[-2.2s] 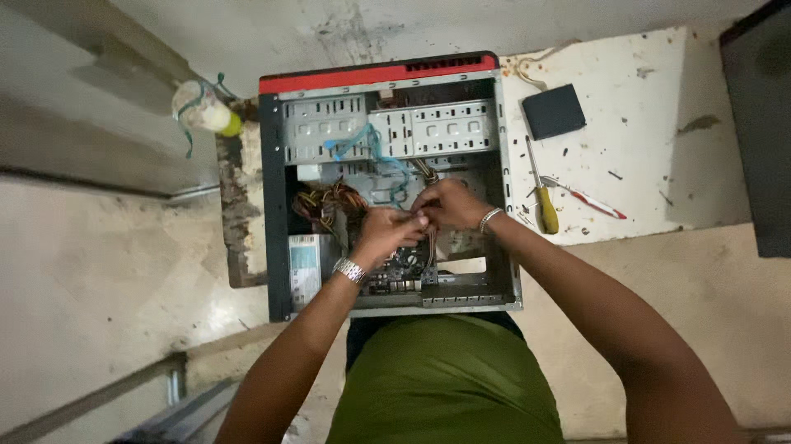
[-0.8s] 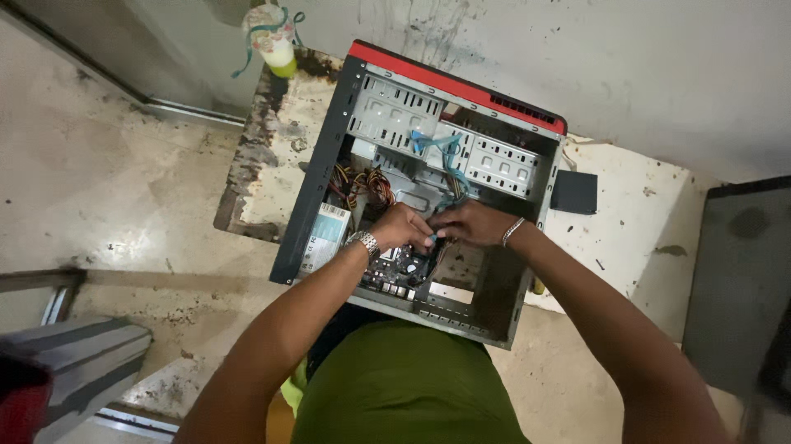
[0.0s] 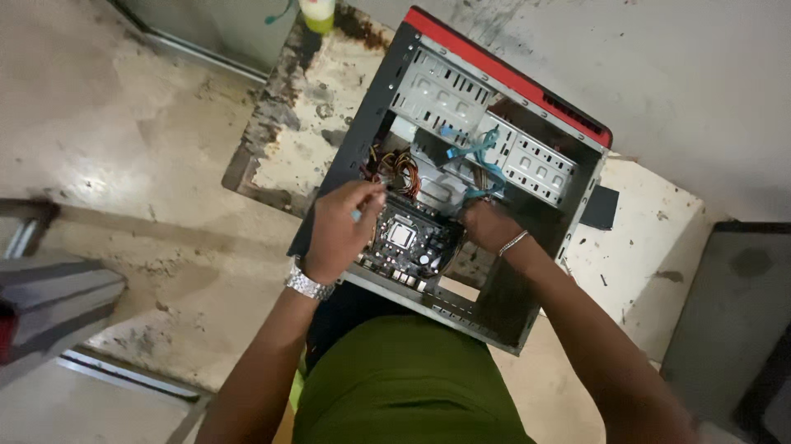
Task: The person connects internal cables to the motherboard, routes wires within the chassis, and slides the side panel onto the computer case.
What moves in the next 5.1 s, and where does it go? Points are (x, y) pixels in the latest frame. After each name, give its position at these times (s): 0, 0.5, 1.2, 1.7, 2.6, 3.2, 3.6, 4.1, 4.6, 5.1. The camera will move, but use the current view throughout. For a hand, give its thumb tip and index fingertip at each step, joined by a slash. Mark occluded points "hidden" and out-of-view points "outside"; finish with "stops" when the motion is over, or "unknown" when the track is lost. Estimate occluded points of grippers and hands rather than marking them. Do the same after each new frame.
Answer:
blue SATA cable: (481, 158) (481, 153) (482, 150) (480, 155) (487, 159) (482, 158) (485, 160) (481, 173) (483, 178) (451, 183)
left hand: (380, 193)/(383, 186) (373, 197)/(381, 184) (376, 201)/(383, 184) (379, 203)/(386, 186) (380, 206)/(380, 188) (378, 207)/(383, 189) (380, 205)/(383, 189) (383, 208)/(384, 189) (382, 209)/(385, 191) (442, 213)/(410, 160)
right hand: (466, 221)/(470, 227) (453, 217)/(459, 216) (455, 218)/(455, 214) (455, 221)/(455, 219) (476, 221)/(477, 221) (451, 224)/(452, 226) (460, 215)/(471, 229) (452, 218)/(460, 231) stops

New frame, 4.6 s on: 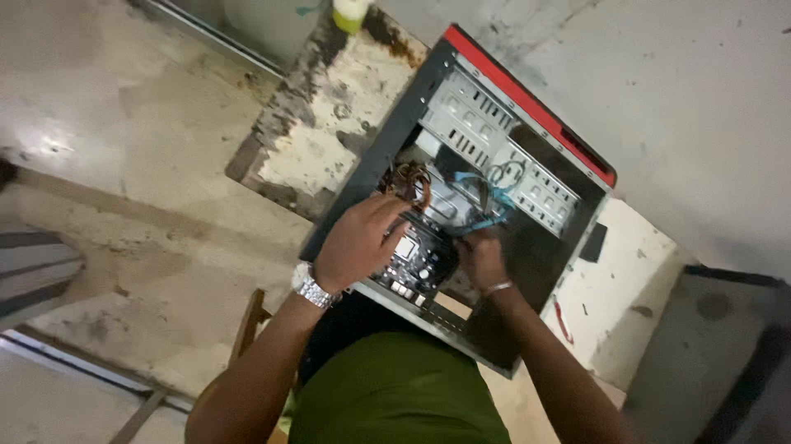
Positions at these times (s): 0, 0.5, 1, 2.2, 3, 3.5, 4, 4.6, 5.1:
blue SATA cable: (492, 200) (481, 206) (483, 260) (503, 267) (504, 274) (504, 281) (528, 307) (536, 278) (547, 296)
left hand: (406, 223)/(410, 205) (471, 235)/(445, 179) (461, 259)/(451, 235) (474, 282)/(458, 236) (464, 289)/(456, 273) (457, 284)/(438, 309) (495, 299)/(477, 313) (486, 291)/(489, 276) (512, 287)/(511, 272)
right hand: (459, 240)/(460, 242) (475, 236)/(471, 246) (490, 247)/(493, 236) (473, 308)/(483, 293) (478, 283)/(484, 260) (459, 291)/(492, 264) (490, 304)/(480, 293) (521, 255)/(515, 279) (501, 303)/(497, 288)

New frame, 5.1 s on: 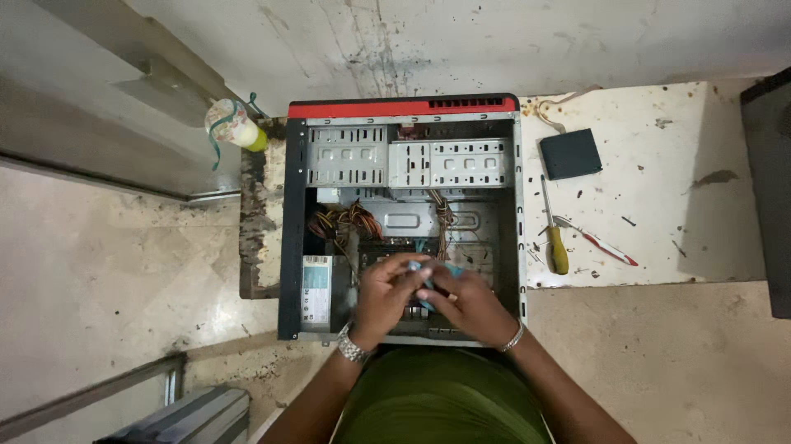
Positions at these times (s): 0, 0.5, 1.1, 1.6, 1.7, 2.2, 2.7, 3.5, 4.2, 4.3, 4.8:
blue SATA cable: (429, 273) (423, 222) (442, 221) (439, 218) (442, 209) (442, 214) stops
small black drive: (570, 154) (570, 154) (570, 154) (570, 154) (570, 154) (570, 154) (570, 154) (536, 214) (352, 310) (352, 294) (354, 268)
left hand: (427, 273)/(426, 259) (419, 229)/(425, 226) (426, 295)/(414, 266) (383, 294)/(376, 274) (352, 287)/(348, 273) (314, 272)/(275, 256) (312, 276)/(275, 248) (312, 278)/(268, 243) (333, 311)/(349, 311) (313, 300)/(345, 278) (322, 286)/(328, 251)
right hand: (424, 293)/(417, 281) (446, 226)/(447, 236) (459, 181)/(467, 181) (454, 214)/(456, 188) (467, 219)/(467, 212) (458, 213)/(463, 199) (531, 203)/(523, 190) (528, 246)/(549, 180) (325, 364)/(365, 279) (324, 343)/(380, 268) (374, 287)/(372, 284)

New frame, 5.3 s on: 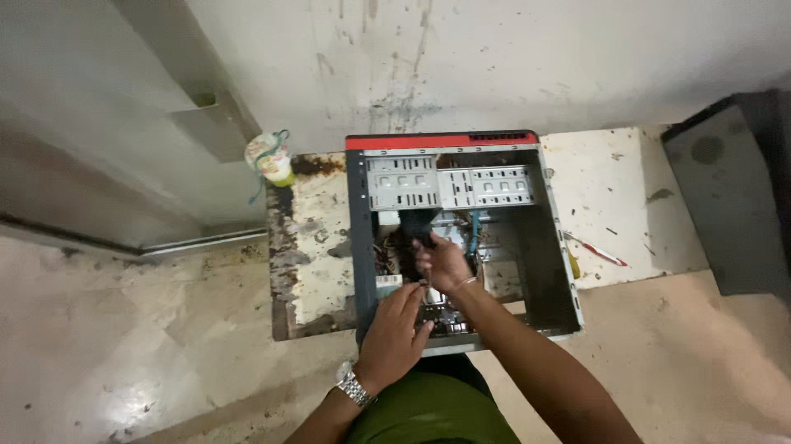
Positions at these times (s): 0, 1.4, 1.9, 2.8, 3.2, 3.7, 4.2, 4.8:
left hand: (434, 321)/(425, 287) (435, 331)/(428, 319) (399, 272)/(398, 262) (426, 230)/(407, 223) (419, 228)/(402, 212) (423, 214)/(413, 200) (445, 235)/(439, 217) (417, 212)/(419, 203)
right hand: (429, 235)/(432, 237) (425, 230)/(427, 231) (380, 256)/(381, 247) (419, 233)/(421, 225) (431, 225)/(432, 225) (419, 246)/(419, 242) (418, 221)/(417, 218) (583, 227)/(582, 220)

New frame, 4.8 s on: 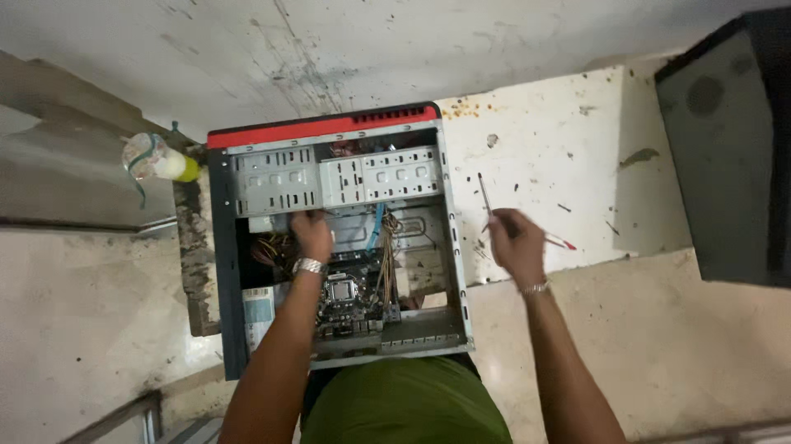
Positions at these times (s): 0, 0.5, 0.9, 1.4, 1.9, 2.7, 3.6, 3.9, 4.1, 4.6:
left hand: (314, 207)/(315, 196) (312, 226)/(301, 213) (315, 226)/(300, 192) (331, 232)/(325, 220) (191, 294)/(195, 293) (208, 319)/(209, 292) (276, 294)/(215, 271) (277, 294)/(218, 276) (280, 298)/(216, 277) (247, 349)/(257, 335)
right hand: (488, 221)/(489, 213) (531, 229)/(531, 222) (495, 234)/(496, 230) (464, 275)/(459, 271) (454, 290)/(461, 259) (441, 293)/(457, 282) outside/(755, 253) outside/(729, 235) (776, 241)/(744, 235) (636, 258)/(638, 253)

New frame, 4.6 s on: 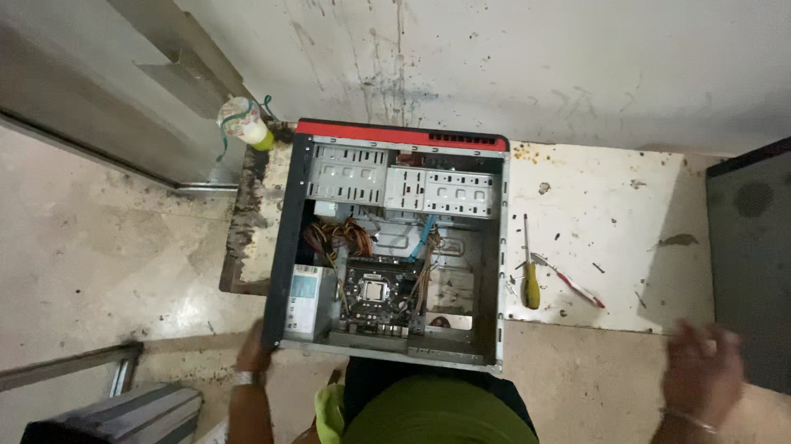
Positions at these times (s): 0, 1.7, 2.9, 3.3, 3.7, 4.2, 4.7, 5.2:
black vented side panel: hidden outside (591, 323) (355, 300) (309, 309) (287, 326) (282, 318) (303, 300)
right hand: (673, 332)/(675, 328) outside (560, 402)/(560, 395) (405, 386)/(444, 359) (405, 388)/(430, 368) (463, 382)/(476, 349) (479, 350)/(498, 349) (481, 318)/(514, 301)

